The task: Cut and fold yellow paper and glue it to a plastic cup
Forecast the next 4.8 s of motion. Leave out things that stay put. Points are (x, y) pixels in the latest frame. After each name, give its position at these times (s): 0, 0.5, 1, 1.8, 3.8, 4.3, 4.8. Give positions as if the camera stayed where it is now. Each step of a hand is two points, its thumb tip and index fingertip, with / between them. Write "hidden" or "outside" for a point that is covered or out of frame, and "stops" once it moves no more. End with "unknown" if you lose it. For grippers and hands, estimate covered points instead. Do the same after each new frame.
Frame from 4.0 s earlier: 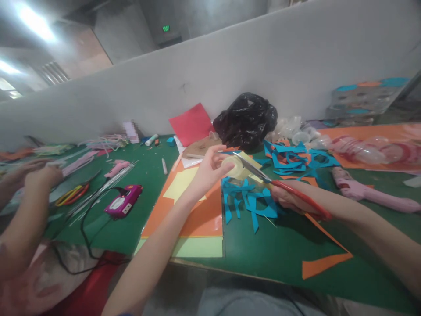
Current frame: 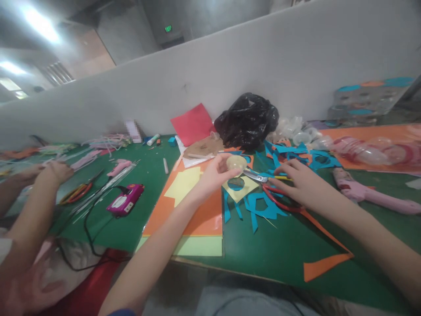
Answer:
round yellow paper piece: (236, 164) (251, 180) (251, 180) (242, 180) (240, 179) (244, 181) (246, 183)
left hand: (242, 170)/(235, 158) (258, 185)/(250, 175) (258, 184)/(250, 175) (246, 179)/(248, 179) (243, 190)/(239, 177) (249, 193)/(241, 185) (248, 195)/(240, 187)
right hand: (269, 180)/(274, 180) (260, 183)/(257, 187) (259, 182)/(258, 190) (267, 185)/(267, 182) unknown

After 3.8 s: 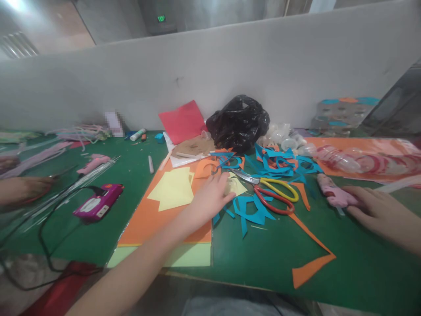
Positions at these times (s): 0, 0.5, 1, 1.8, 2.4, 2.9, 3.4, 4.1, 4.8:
left hand: (234, 193)/(231, 180) (240, 197)/(232, 188) stops

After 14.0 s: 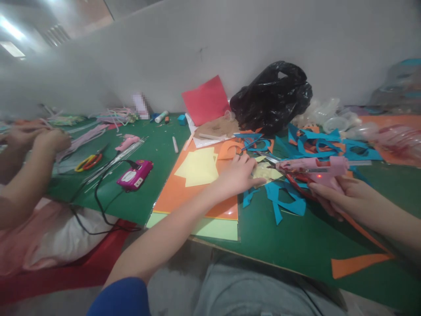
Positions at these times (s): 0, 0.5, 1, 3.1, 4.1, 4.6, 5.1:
pink hot glue gun: (325, 170) (325, 170) (325, 170) outside stops
clear plastic cup: hidden hidden hidden hidden hidden (337, 100) (270, 150)
right hand: (307, 185)/(332, 212) (306, 186)/(332, 214) (306, 185)/(335, 214) (372, 129)/(372, 128) (342, 113)/(344, 113) (329, 100)/(330, 104) (264, 145)/(268, 153)

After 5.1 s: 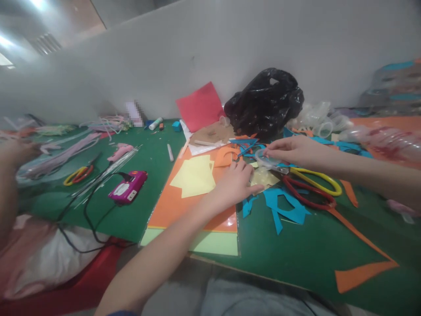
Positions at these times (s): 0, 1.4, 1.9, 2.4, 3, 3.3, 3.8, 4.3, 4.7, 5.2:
clear plastic cup: (266, 158) (265, 169) (264, 169) (272, 168) (278, 173) (279, 174) (279, 175) (279, 174) (278, 175) (278, 169)
left hand: (265, 186)/(252, 179) (264, 187)/(253, 179) (264, 187)/(253, 179) (268, 185)/(258, 172) (266, 184)/(271, 165) (267, 183)/(273, 166) (268, 184)/(275, 167) (269, 184)/(274, 166) (269, 184)/(273, 166) (276, 185)/(273, 166)
right hand: (261, 153)/(265, 160) (258, 160)/(261, 165) (259, 159)/(261, 165) (271, 185)/(265, 156) (273, 186)/(273, 158) (274, 188)/(272, 161) (277, 189)/(272, 164) (276, 190)/(273, 163) (276, 189)/(272, 162) (277, 185)/(276, 154)

